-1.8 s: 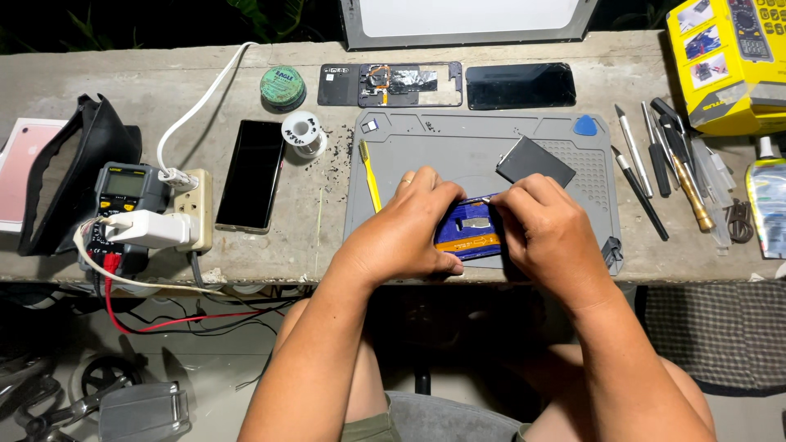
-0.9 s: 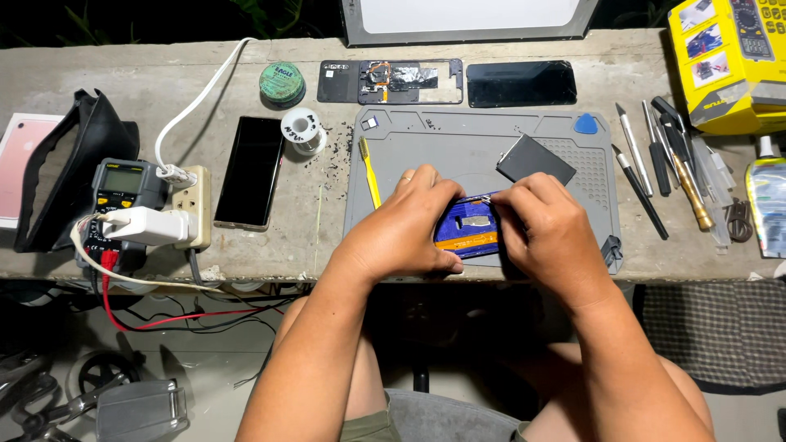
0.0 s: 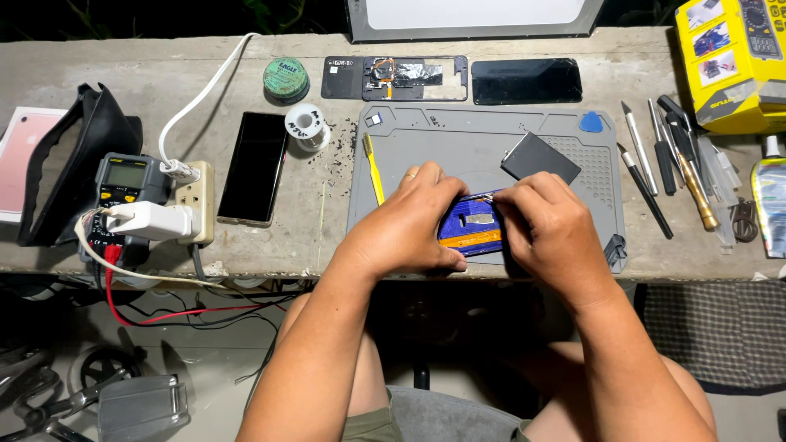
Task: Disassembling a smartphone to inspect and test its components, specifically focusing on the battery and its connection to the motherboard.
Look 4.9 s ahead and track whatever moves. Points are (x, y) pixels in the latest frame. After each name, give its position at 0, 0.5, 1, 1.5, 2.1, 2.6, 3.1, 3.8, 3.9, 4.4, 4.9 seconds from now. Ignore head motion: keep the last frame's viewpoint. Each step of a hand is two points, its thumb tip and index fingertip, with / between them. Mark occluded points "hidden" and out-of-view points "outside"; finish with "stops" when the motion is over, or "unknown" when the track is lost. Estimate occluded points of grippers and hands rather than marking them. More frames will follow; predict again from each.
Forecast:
right hand: (506, 201)/(500, 204) (503, 200)/(496, 206) (509, 198)/(501, 204) (503, 201)/(496, 203) (504, 199)/(498, 204) (507, 198)/(501, 199) (509, 192)/(503, 197) (517, 188)/(509, 189) (518, 187)/(510, 188) (506, 201)/(502, 202) (506, 202)/(500, 203)

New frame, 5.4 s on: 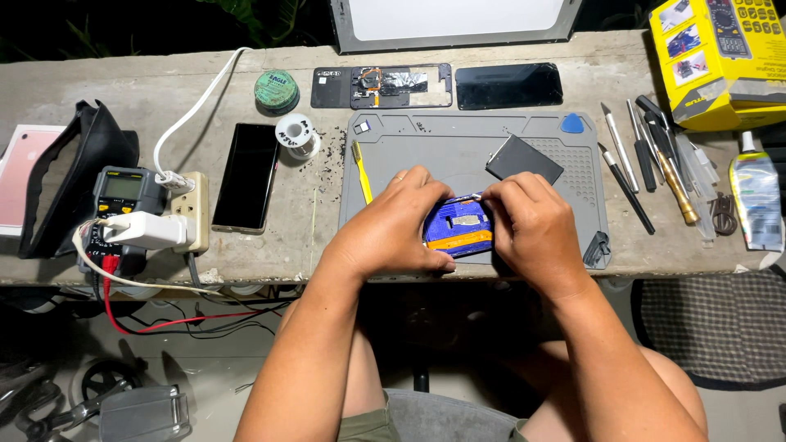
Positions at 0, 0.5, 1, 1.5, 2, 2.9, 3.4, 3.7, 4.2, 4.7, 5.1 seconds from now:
opened blue smartphone chassis with orange flex cable: (462, 227) (461, 227) (460, 227) (459, 227) (458, 228) (432, 217) (438, 228) stops
left hand: (449, 276)/(449, 200) (448, 276)/(448, 199) (448, 275)/(448, 200) (449, 276)/(448, 201) (447, 276)/(447, 200) (440, 260)/(399, 218) (430, 184)/(439, 185) (437, 185)/(437, 198) (325, 155)/(311, 191) (411, 235)/(395, 220) (410, 288)/(409, 236)
right hand: (494, 198)/(488, 201) (492, 200)/(488, 201) (491, 202)/(484, 203) (489, 201)/(484, 205) (492, 198)/(488, 200) (475, 184)/(470, 182) (463, 199)/(456, 190) (459, 200)/(452, 193) (477, 193)/(473, 185) (488, 195)/(481, 188) (455, 211)/(454, 203)

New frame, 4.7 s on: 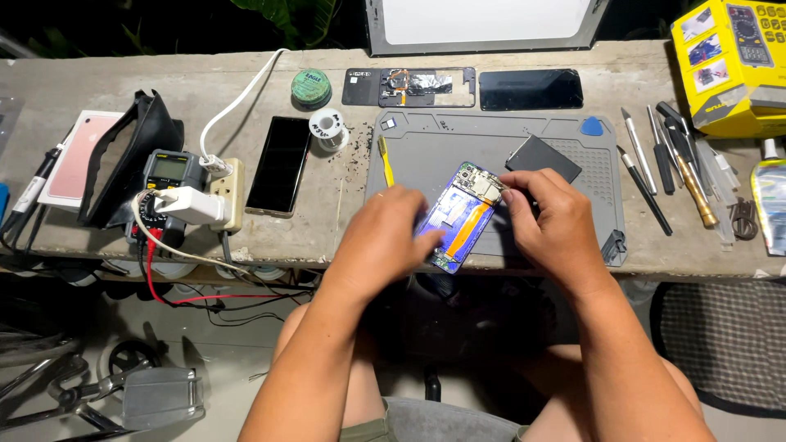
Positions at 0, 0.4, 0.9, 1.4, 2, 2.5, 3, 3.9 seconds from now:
opened blue smartphone chassis with orange flex cable: (459, 217) (462, 219) (474, 214) stops
left hand: (432, 225)/(417, 210) (429, 276)/(430, 226) (439, 293)/(444, 252) (443, 294)/(452, 247) (444, 292)/(453, 245) (445, 292)/(452, 247) (445, 287)/(456, 243) (444, 284)/(456, 241)
right hand: (509, 189)/(502, 183) (476, 205)/(475, 196) (486, 207)/(481, 204) (480, 205)/(479, 213) (478, 202)/(477, 215) (477, 202)/(471, 209) (476, 200)/(473, 211) (481, 198)/(471, 203)

